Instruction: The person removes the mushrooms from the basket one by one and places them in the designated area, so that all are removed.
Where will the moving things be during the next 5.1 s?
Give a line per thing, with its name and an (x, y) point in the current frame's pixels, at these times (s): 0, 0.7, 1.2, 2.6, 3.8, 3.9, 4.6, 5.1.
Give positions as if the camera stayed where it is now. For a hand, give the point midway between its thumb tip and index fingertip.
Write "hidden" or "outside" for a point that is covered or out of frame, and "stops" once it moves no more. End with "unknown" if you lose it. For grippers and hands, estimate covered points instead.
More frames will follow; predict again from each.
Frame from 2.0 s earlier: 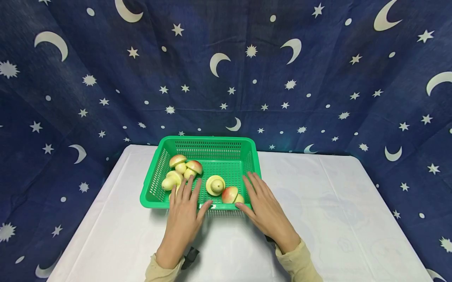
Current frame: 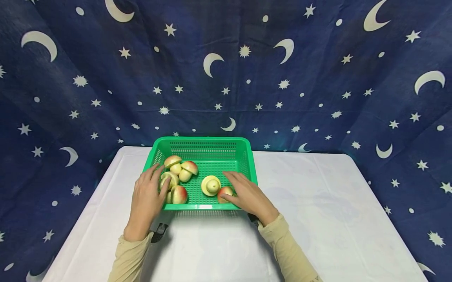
yellow toy mushroom with red cap: (226, 195) (226, 195) (226, 195) (226, 192) (232, 186) (234, 185) (241, 178) (246, 174)
left hand: (167, 173) (153, 169) (148, 170) stops
right hand: (222, 185) (220, 187) (220, 190) (222, 193) (229, 187) (230, 186) (238, 179) (243, 174)

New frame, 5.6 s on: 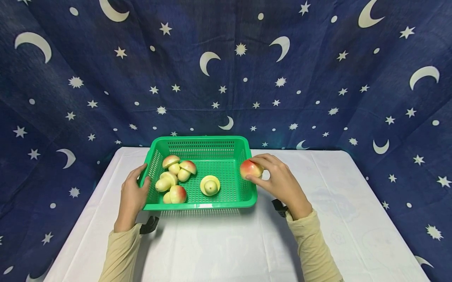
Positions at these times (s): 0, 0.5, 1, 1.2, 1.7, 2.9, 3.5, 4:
yellow toy mushroom with red cap: (251, 170) (257, 169) (261, 169) (262, 169) (266, 169) (270, 174) stops
right hand: (250, 170) (256, 169) (259, 171) (261, 170) (265, 168) (269, 171) (269, 168) (270, 166)

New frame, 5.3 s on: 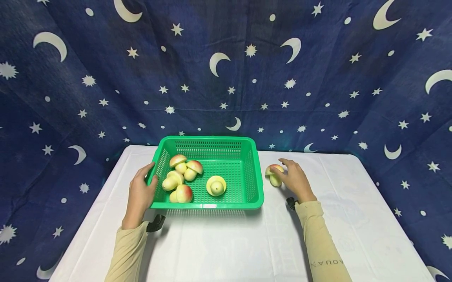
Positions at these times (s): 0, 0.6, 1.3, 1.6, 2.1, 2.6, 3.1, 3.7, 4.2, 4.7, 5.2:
right hand: (278, 164) (277, 161) (268, 155) (262, 152) (253, 150) (245, 151) (238, 152) (229, 156) (225, 159) (222, 163) (219, 167)

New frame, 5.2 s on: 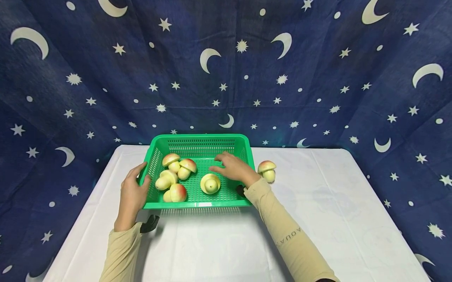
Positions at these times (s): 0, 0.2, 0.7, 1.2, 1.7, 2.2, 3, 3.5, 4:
right hand: (213, 166) (211, 167) (208, 171) (204, 175) (204, 176) (205, 182) (206, 184) (204, 183) (204, 181)

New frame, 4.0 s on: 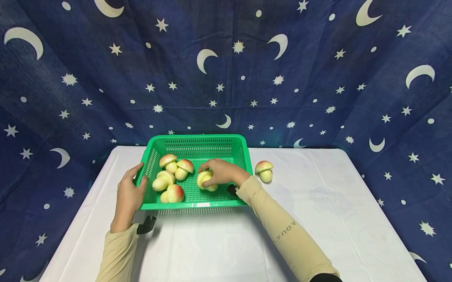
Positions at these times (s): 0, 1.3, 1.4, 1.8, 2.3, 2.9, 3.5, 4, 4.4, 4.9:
yellow toy mushroom with red cap: (207, 181) (217, 175) (218, 174) (225, 172) (230, 170) (236, 168) (244, 166) (250, 166) (254, 166) (259, 165)
right hand: (201, 181) (212, 173) (213, 173) (220, 171) (225, 169) (232, 167) (240, 165) (246, 164) (250, 164) (256, 163)

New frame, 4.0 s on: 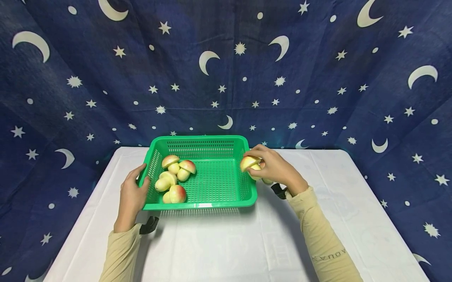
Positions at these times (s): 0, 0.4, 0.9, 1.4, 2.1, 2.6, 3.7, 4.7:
yellow toy mushroom with red cap: (251, 167) (256, 166) (261, 166) (265, 166) (270, 167) (274, 165) (282, 166) (284, 169)
right hand: (247, 165) (251, 165) (258, 164) (263, 164) (268, 164) (272, 163) (280, 161) (284, 165)

